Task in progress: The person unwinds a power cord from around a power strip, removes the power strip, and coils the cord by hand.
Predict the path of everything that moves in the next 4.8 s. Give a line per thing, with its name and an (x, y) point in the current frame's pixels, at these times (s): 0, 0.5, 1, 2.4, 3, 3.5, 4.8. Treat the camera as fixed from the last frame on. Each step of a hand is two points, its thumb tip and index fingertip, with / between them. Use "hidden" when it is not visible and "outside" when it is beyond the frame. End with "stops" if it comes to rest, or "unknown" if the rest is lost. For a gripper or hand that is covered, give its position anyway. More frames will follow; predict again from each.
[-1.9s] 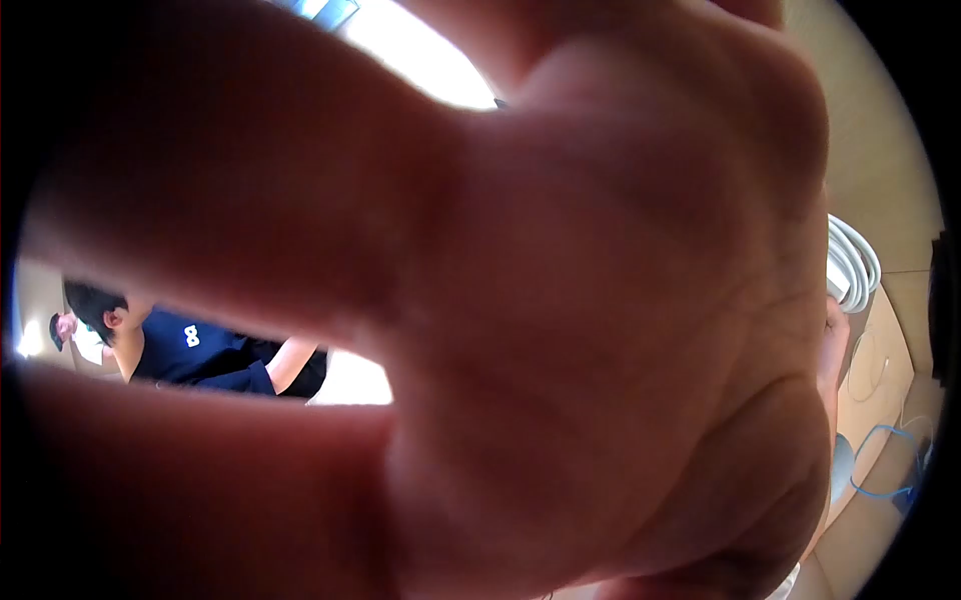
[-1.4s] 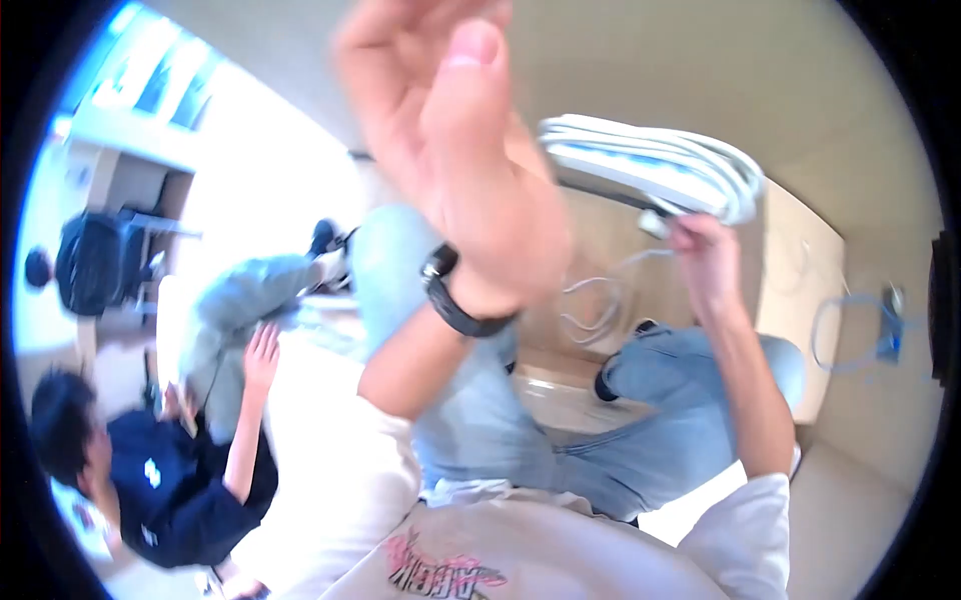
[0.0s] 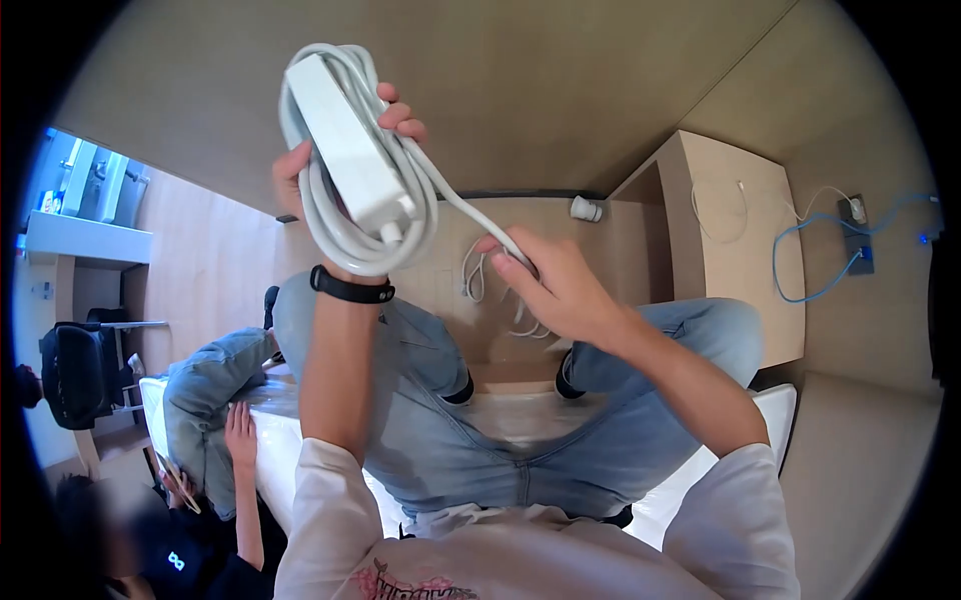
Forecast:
white power strip with blue sockets and cord: (351, 150) (430, 146) (435, 140) (546, 300) (557, 282) (558, 239) (565, 272)
left hand: (296, 150)/(375, 78) (417, 127)/(475, 104) (478, 128)/(406, 104) (594, 309)/(596, 238) (590, 291)/(598, 229) (575, 220)/(569, 201) (598, 248)/(602, 225)
right hand: (503, 255)/(490, 254) (509, 259)/(499, 256) (526, 262)/(517, 249) (597, 191)/(593, 174) (601, 185)/(598, 168) (613, 198)/(594, 180) (619, 181)/(604, 165)

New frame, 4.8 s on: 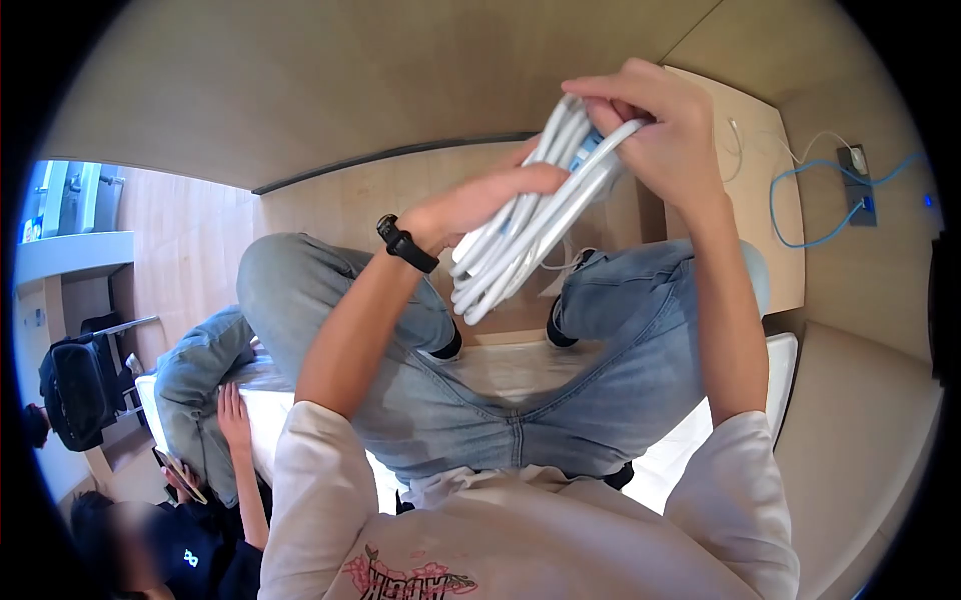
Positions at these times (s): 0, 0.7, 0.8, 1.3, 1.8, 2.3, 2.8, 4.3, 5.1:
white power strip with blue sockets and cord: (538, 207) (537, 195) (538, 200) (527, 188) (496, 151) (507, 144) (385, 91) (295, 97) (246, 120)
left hand: (573, 177)/(579, 154) (546, 147)/(566, 176) (552, 168)/(564, 169) (520, 204)/(563, 176) (430, 166)/(556, 120) (469, 182)/(549, 135) (364, 111)/(421, 47) (274, 82)/(296, 49) (197, 110)/(220, 90)
right hand: (594, 101)/(573, 81) (599, 127)/(587, 77) (598, 130)/(585, 77) (582, 118)/(565, 78) (614, 43)/(596, 42) (581, 65)/(549, 61) (465, 191)/(455, 214) (465, 235)/(469, 222) (508, 151)/(513, 158)

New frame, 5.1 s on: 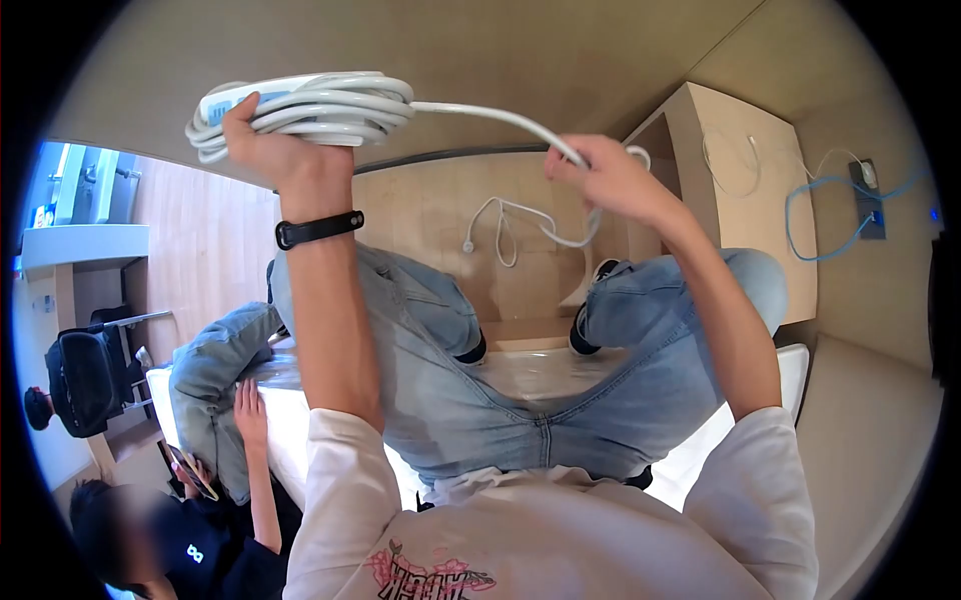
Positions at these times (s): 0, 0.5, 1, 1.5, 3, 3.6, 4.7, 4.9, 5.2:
white power strip with blue sockets and cord: (300, 111) (262, 123) (311, 81) (566, 188) (527, 160) (394, 99) (405, 105) (411, 112) (404, 107)
left hand: (249, 95)/(272, 78) (210, 120)/(230, 95) (338, 56)/(261, 55) (591, 182)/(581, 121) (498, 165)/(592, 118) (375, 88)/(391, 22) (341, 67)/(427, 26) (340, 64)/(453, 29) (348, 67)/(418, 37)
right hand: (553, 161)/(556, 168) (626, 93)/(622, 86) (564, 173)/(560, 163) (620, 142)/(631, 127) (612, 76)/(560, 98) (513, 211)/(502, 203) (508, 220)/(515, 223) (503, 231)/(501, 227) (509, 228)/(510, 224)

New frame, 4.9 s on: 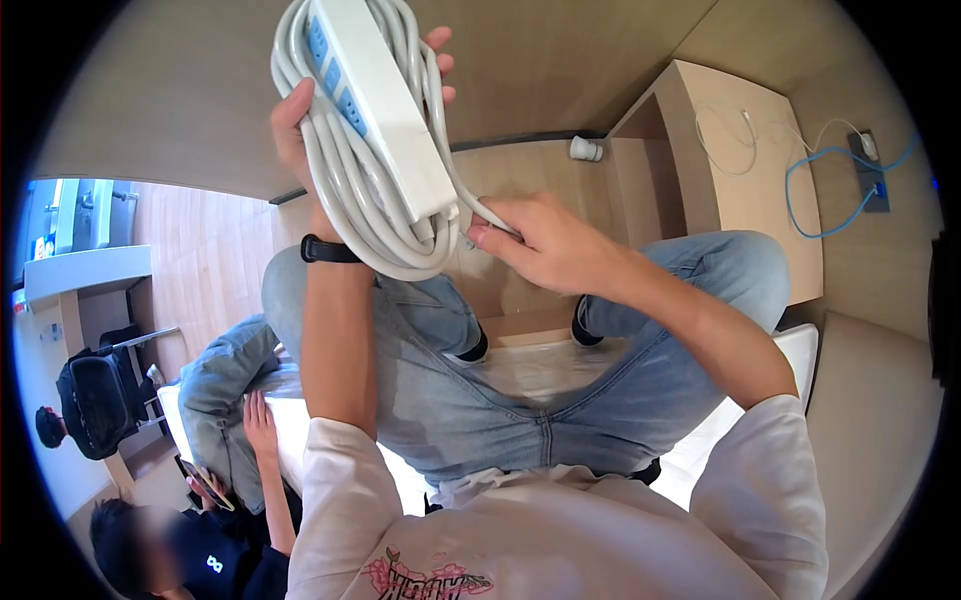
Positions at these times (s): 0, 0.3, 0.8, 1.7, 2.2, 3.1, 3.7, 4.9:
white power strip with blue sockets and cord: (369, 123) (363, 119) (354, 112) (335, 126) (342, 105) (504, 184) (533, 213) (547, 187)
left hand: (290, 87)/(403, 31) (299, 87)/(372, 44) (329, 69)/(316, 69) (246, 118)/(316, 39) (315, 81)/(326, 55) (536, 162)/(546, 131) (531, 175)/(567, 188) (532, 225)/(591, 162)
right hand: (479, 234)/(479, 228) (485, 230)/(488, 225) (527, 203)/(490, 165) (571, 138)/(543, 109) (516, 254)/(478, 221) (570, 143)/(574, 135) (626, 91)/(626, 77) (584, 125)/(577, 114)

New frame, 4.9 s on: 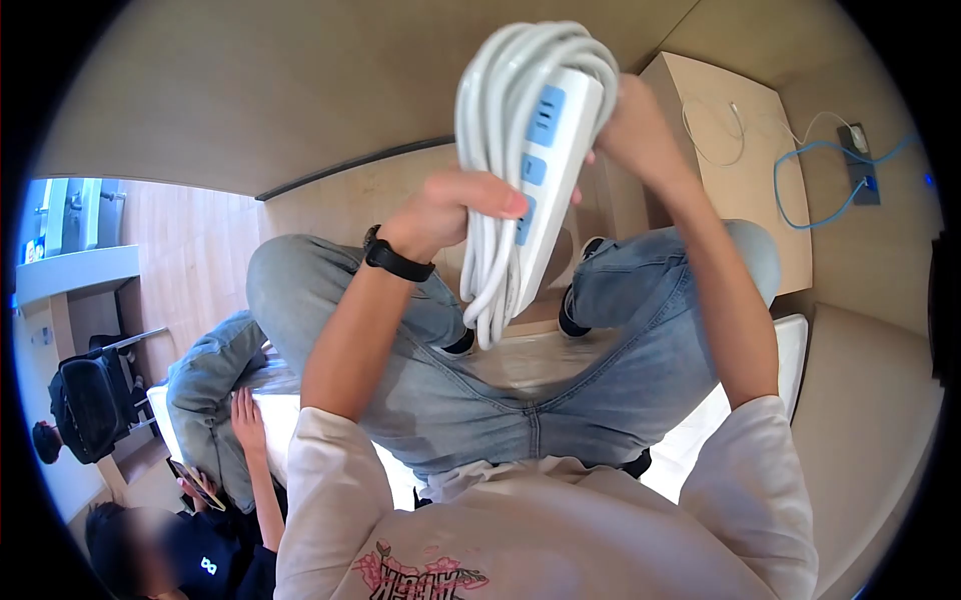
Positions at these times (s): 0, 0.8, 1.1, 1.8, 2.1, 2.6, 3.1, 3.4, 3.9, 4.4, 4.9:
white power strip with blue sockets and cord: (532, 171) (393, 113) (394, 114) (364, 150) (380, 124) (329, 104) (341, 114) (478, 181) (535, 214) (543, 221) (462, 141)
left hand: (515, 206)/(575, 145) (360, 92)/(423, 34) (356, 91)/(423, 26) (297, 110)/(435, 15) (332, 92)/(403, 9) (318, 68)/(290, 63) (338, 65)/(299, 61) (506, 175)/(497, 105) (546, 172)/(585, 169) (554, 193)/(599, 178) (429, 124)/(522, 67)
right hand: (569, 111)/(562, 101) (468, 258)/(457, 229) (476, 258)/(470, 242) (457, 240)/(455, 239) (464, 275)/(459, 254) (485, 209)/(462, 193) (547, 138)/(509, 128) (642, 53)/(626, 39) (615, 61)/(599, 50) (595, 63)/(581, 58) (510, 155)/(507, 149)

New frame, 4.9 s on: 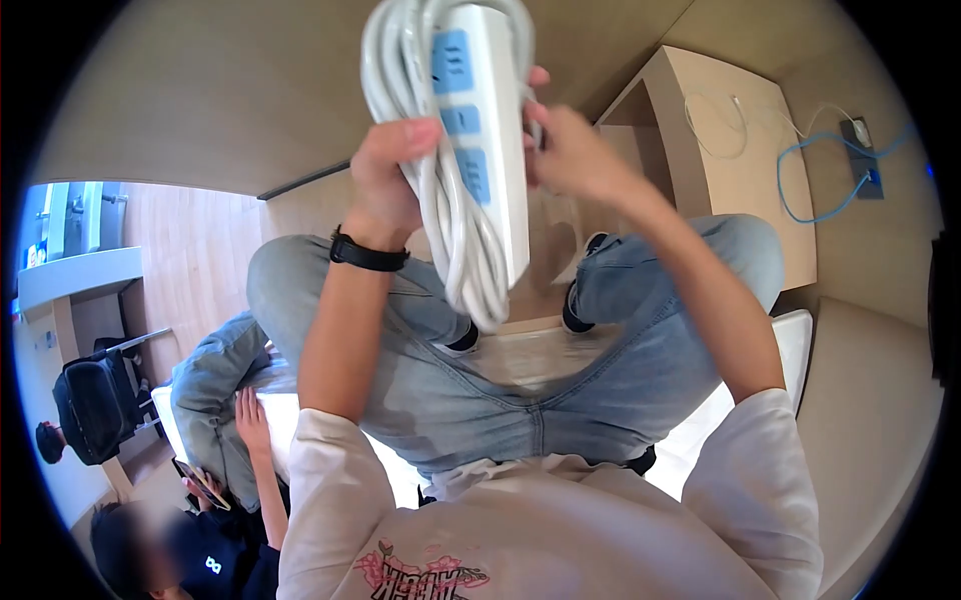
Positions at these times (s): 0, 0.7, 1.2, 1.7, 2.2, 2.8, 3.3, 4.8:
white power strip with blue sockets and cord: (459, 138) (401, 118) (421, 122) (353, 104) (485, 153) (509, 177) (512, 166) (506, 152)
left hand: (423, 122)/(519, 62) (354, 59)/(404, 32) (359, 59)/(434, 41) (278, 76)/(319, 54) (474, 95)/(496, 108) (480, 91)/(529, 106) (433, 75)/(530, 92) (486, 81)/(470, 84)
right hand: (510, 151)/(507, 145) (501, 229)/(499, 210) (508, 210)/(505, 210) (531, 139)/(507, 119) (540, 153)/(521, 133) (533, 124)/(486, 97) (531, 112)/(490, 80) (494, 125)/(489, 86)

